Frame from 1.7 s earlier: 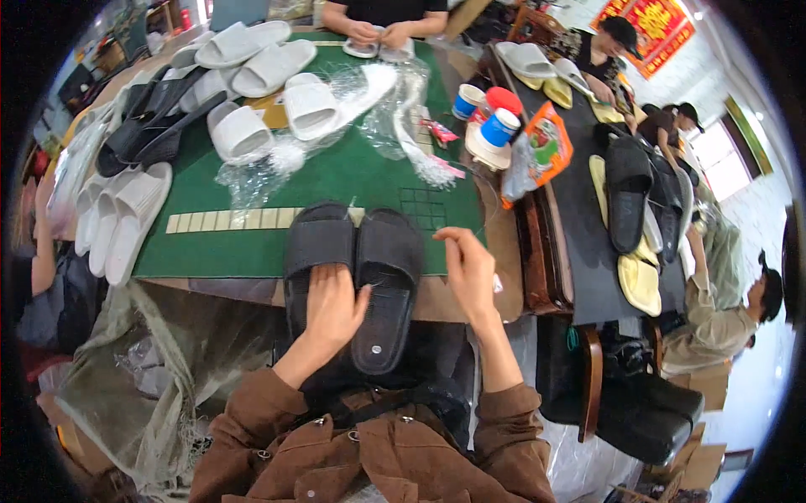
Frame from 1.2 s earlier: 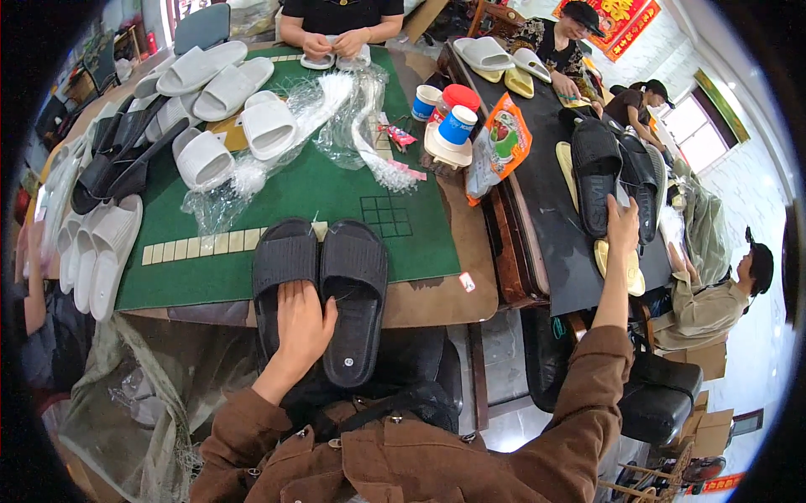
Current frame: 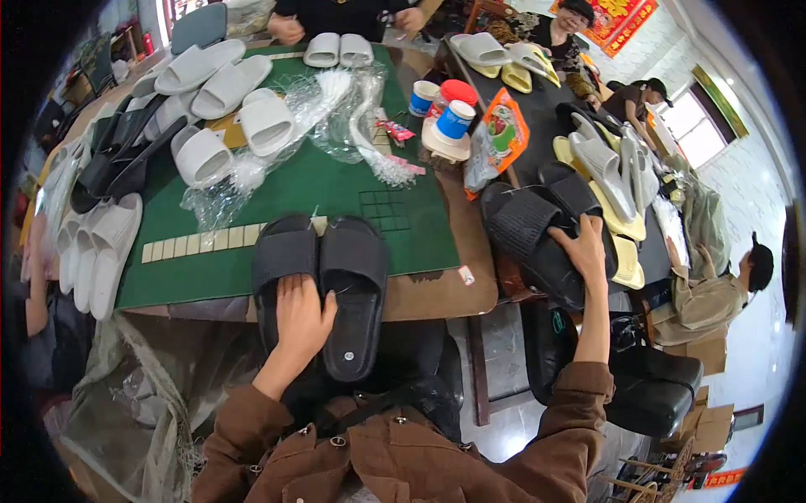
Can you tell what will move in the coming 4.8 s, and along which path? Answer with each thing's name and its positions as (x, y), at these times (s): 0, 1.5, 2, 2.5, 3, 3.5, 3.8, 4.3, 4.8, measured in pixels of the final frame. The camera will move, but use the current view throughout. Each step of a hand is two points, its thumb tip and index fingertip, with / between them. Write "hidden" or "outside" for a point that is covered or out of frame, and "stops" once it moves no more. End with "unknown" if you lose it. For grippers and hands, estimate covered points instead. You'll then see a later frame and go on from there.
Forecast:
pair of black slide slippers: (320, 293) (158, 244) (134, 248) (127, 255) stops
pair of black slide slippers: (548, 233) (357, 264) (336, 247) (334, 245) (339, 243) (324, 264) stops
thin clear plastic tag tie: hidden hidden hidden hidden (360, 246) (359, 270) (364, 267) (359, 270) (368, 325)
left hand: (327, 294)/(308, 283) (159, 236)/(148, 230) (131, 241)/(117, 228) (226, 243)/(223, 210) (364, 282)/(353, 242) (321, 283)/(332, 268) (314, 307)/(346, 277) (215, 283)/(245, 246) (234, 264)/(223, 241)
right hand: (557, 232)/(580, 214) (377, 249)/(390, 242) (341, 225)/(366, 226) (372, 242)/(361, 225) (352, 267)/(335, 240) (397, 225)/(373, 212) (393, 230)/(374, 214) (424, 244)/(421, 240) (402, 282)/(403, 277)

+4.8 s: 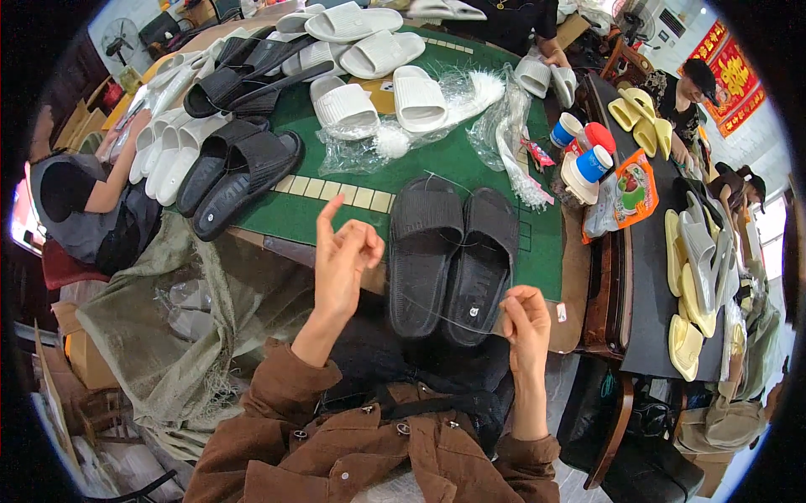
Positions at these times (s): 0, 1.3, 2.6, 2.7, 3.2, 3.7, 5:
thin clear plastic tag tie: (463, 326) (451, 271) (460, 198) stops
left hand: (361, 223)/(353, 197) (417, 290)/(423, 269) (462, 261)/(440, 256) (463, 260)/(442, 256) (466, 266)/(438, 259) (465, 255)/(441, 253) (467, 252)/(449, 253)
right hand: (510, 297)/(512, 293) (481, 286)/(487, 272) (465, 245)/(461, 257) (466, 246)/(462, 258) (475, 243)/(461, 247) (469, 246)/(457, 251) (472, 183)/(470, 182)

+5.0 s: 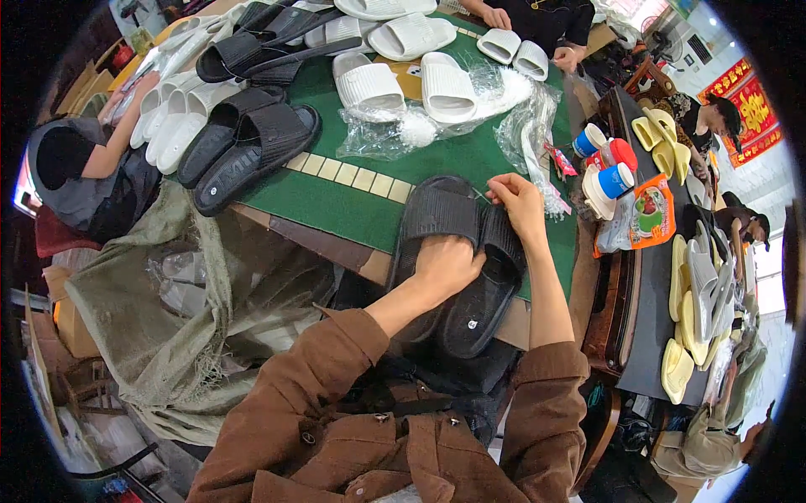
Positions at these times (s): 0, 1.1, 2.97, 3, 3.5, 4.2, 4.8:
thin clear plastic tag tie: (481, 195) (491, 186) (501, 200) (501, 200) (492, 185) stops
left hand: (481, 253)/(462, 252) (482, 189)/(480, 179) (487, 196)/(488, 195) (487, 196)/(488, 196) (488, 184)/(484, 183) (484, 179)/(480, 177) (489, 185)/(483, 183)
right hand: (493, 182)/(490, 181) (499, 182)/(494, 178) (545, 179)/(544, 171) (547, 179)/(547, 172) (500, 180)/(495, 179) stops

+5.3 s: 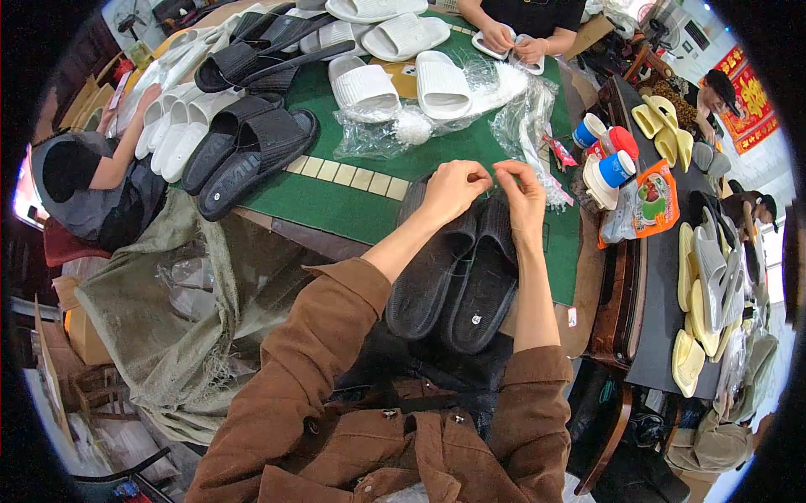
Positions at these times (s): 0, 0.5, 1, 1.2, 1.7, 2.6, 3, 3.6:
right hand: (498, 174)/(496, 168) (492, 176)/(491, 172) (505, 168)/(504, 163) (506, 162)/(504, 156) (490, 172)/(490, 168) (502, 178)/(501, 178) (484, 188)/(491, 189) (490, 174)/(489, 175)

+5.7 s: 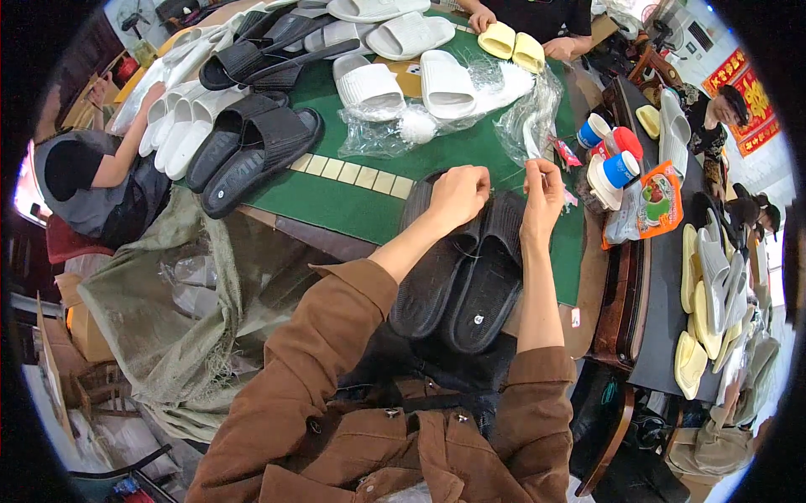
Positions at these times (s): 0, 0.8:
right hand: (528, 164)/(525, 163) (496, 174)/(495, 174)

